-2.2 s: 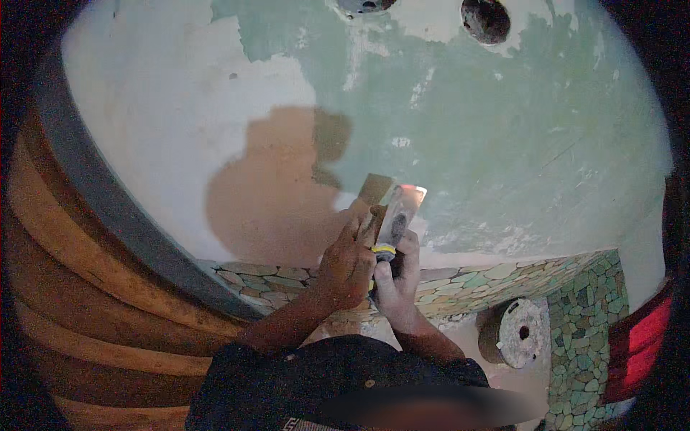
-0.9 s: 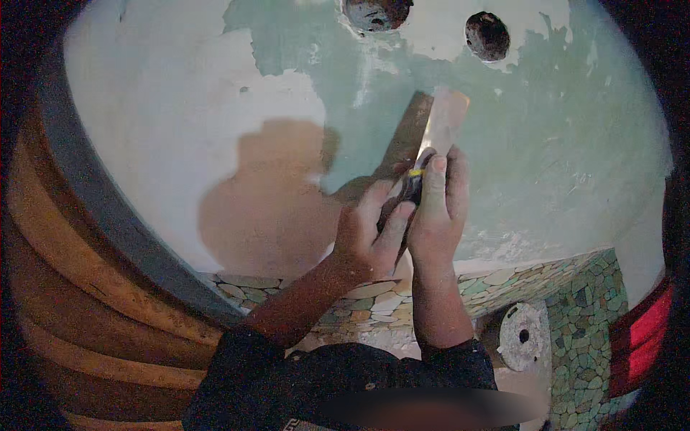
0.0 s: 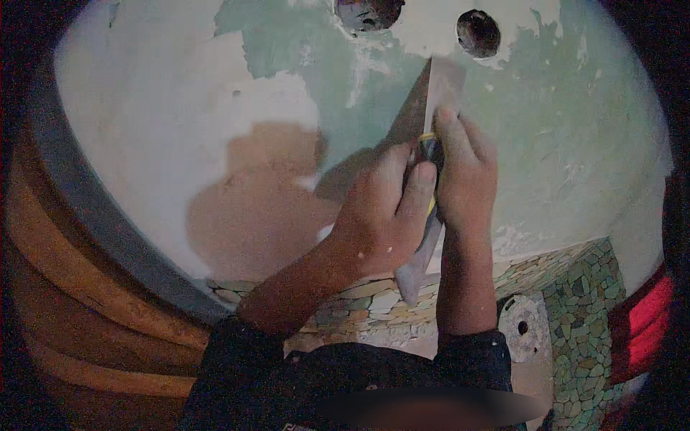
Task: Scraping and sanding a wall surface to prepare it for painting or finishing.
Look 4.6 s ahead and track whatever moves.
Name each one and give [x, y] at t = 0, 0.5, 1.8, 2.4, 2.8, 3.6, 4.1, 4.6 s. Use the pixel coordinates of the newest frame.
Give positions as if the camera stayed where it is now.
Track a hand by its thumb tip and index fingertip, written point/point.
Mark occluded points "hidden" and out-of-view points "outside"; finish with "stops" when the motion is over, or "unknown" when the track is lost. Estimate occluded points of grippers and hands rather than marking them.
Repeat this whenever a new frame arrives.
metal putty knife with black and yellow handle: [431, 138] [445, 141] [457, 123] [461, 118] [457, 126] [456, 124] [460, 127] [472, 93]
folded gray sandpaper: [416, 262] [429, 276] [442, 272] [438, 265] [442, 282] [435, 265] [439, 276] [441, 247]
left hand: [429, 167]/[422, 155] [452, 182]/[428, 177] [460, 156]/[445, 161] [466, 160]/[450, 157] [462, 143]/[452, 155] [458, 154]/[455, 156] [461, 135]/[451, 144] [465, 118]/[456, 127]
right hand: [442, 116]/[433, 131] [457, 114]/[440, 120] [463, 108]/[453, 99] [465, 106]/[458, 95] [464, 104]/[455, 94] [458, 98]/[455, 95] [465, 102]/[462, 80] [472, 77]/[470, 68]

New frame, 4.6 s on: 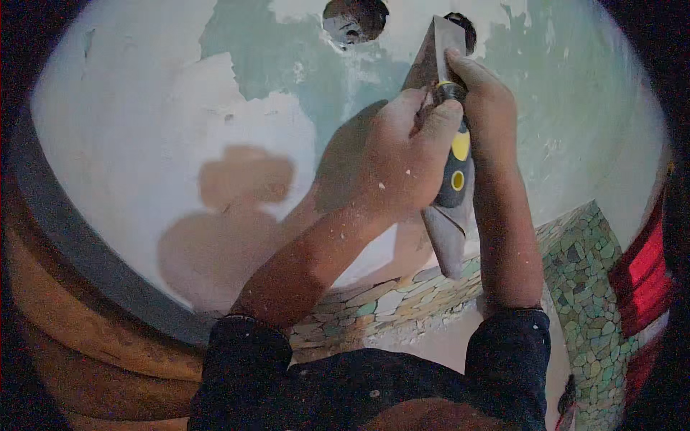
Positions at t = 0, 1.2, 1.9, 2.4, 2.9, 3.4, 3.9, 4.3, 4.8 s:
metal putty knife with black and yellow handle: [452, 91] [388, 226] [385, 277] [396, 280] [403, 276] [398, 280] [399, 284] stops
folded gray sandpaper: [446, 234] [388, 295] hidden hidden hidden hidden hidden hidden hidden
left hand: [451, 115]/[442, 124] [387, 252]/[381, 230] [381, 295]/[379, 275] [397, 293]/[390, 275] [399, 290]/[390, 275] [404, 289]/[397, 271] [401, 294]/[394, 279] stops
right hand: [449, 75]/[446, 67] [399, 200]/[388, 210] [400, 262]/[384, 266] [415, 264]/[394, 265] [415, 264]/[395, 264] [415, 264]/[394, 266] [414, 265]/[393, 265] [407, 267]/[389, 265] [406, 267]/[390, 268]

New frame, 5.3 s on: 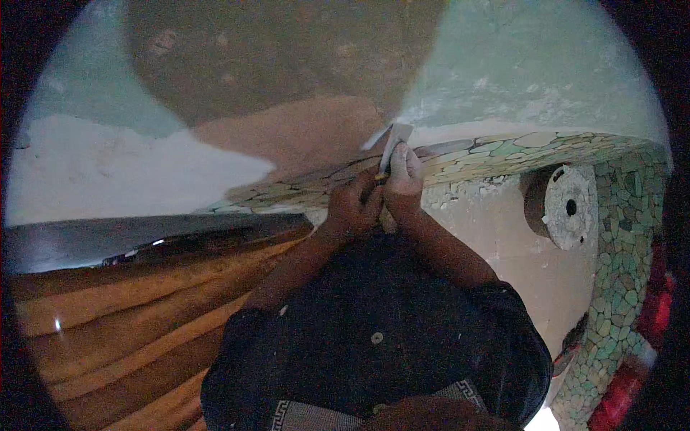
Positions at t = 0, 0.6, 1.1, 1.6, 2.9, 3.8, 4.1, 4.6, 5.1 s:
metal putty knife with black and yellow handle: [384, 172] [417, 163] [405, 159] [427, 158] [444, 156] [455, 150] [463, 151] [452, 155] [461, 152]
left hand: [382, 189]/[376, 163] [411, 182]/[414, 166] [398, 173]/[400, 148] [420, 180]/[420, 150] [448, 170]/[446, 146] [447, 171]/[443, 145] [457, 167]/[454, 146] [458, 171]/[452, 152] [459, 165]/[454, 150]
right hand: [401, 143]/[384, 151] [433, 141]/[418, 151] [423, 135]/[410, 140] [452, 136]/[434, 135] [465, 132]/[444, 134] [464, 131]/[444, 133] [481, 129]/[455, 133] [475, 133]/[456, 139] [484, 129]/[461, 132]

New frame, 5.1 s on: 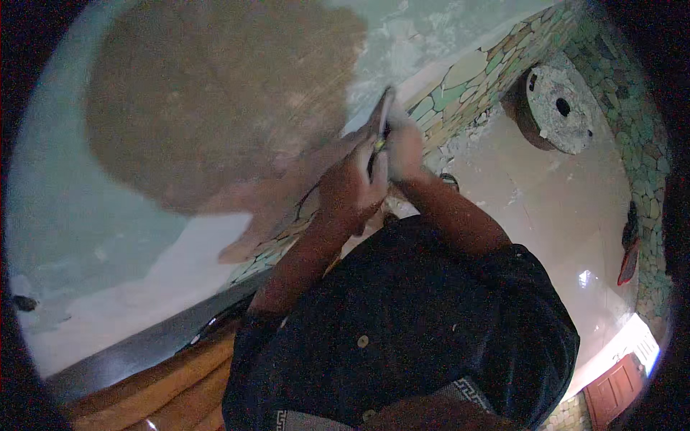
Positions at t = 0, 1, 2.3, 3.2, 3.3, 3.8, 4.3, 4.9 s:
metal putty knife with black and yellow handle: [381, 141] [405, 134] [446, 95] [443, 105] [438, 107] [392, 153] [390, 152] [454, 106]
left hand: [381, 159]/[373, 144] [414, 136]/[408, 121] [450, 107]/[443, 92] [446, 137]/[434, 120] [443, 139]/[433, 120] [393, 153]/[400, 143] [415, 179]/[401, 143] [479, 129]/[453, 104]
right hand: [388, 106]/[376, 119] [420, 88]/[403, 106] [447, 71]/[436, 86] [446, 83]/[437, 97] [444, 84]/[434, 98] [373, 148]/[374, 136] [378, 144]/[380, 143] [453, 112]/[438, 97]

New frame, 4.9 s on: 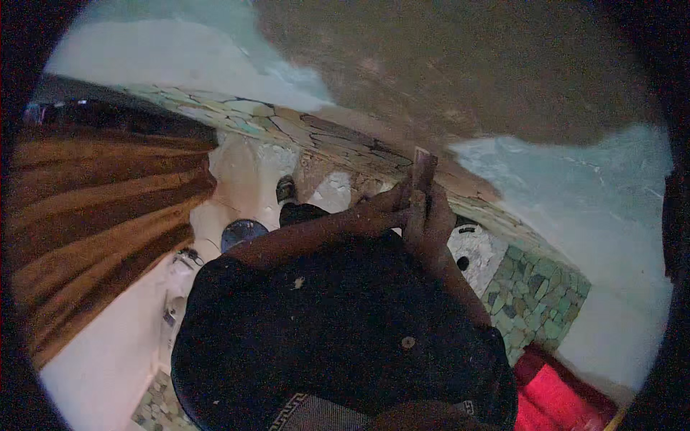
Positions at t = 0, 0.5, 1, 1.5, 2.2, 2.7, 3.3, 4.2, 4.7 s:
metal putty knife with black and yellow handle: [417, 190] [436, 177] [440, 174] [422, 152] [447, 172] [426, 154] [420, 155] [416, 158] [390, 137]
left hand: [408, 218]/[417, 185] [457, 208]/[446, 178] [454, 197]/[438, 163] [449, 190]/[436, 160] [461, 207]/[452, 167] [458, 189]/[447, 159] [444, 191]/[439, 168] [433, 187]/[420, 151] [419, 174]/[407, 142]
right hand: [414, 196]/[420, 176] [432, 179]/[439, 153] [425, 165]/[427, 142] [407, 159]/[416, 148] [424, 160]/[430, 144] [410, 156]/[419, 141] [399, 147]/[409, 138] [382, 139]/[389, 126] [358, 135]/[369, 121]

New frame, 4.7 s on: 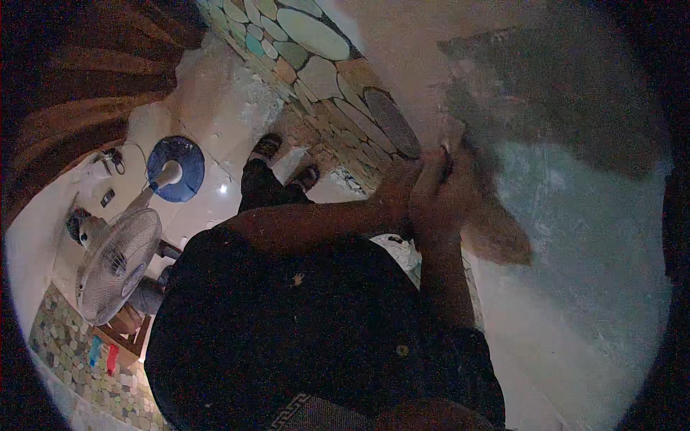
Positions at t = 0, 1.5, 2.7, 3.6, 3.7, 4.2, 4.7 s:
metal putty knife with black and yellow handle: [443, 167] [456, 205] [452, 162] [446, 138] [449, 156] [438, 143] [440, 154]
left hand: [438, 207]/[442, 173] [447, 226]/[455, 201] [448, 205]/[452, 158] [454, 189]/[456, 144] [453, 193]/[458, 151] [451, 178]/[450, 146] [443, 171]/[440, 139]
right hand: [434, 156]/[445, 147] [447, 169]/[458, 155] [446, 123]/[454, 115] [437, 120]/[451, 113] [441, 121]/[452, 117] [436, 127]/[445, 125] [434, 122]/[443, 121]

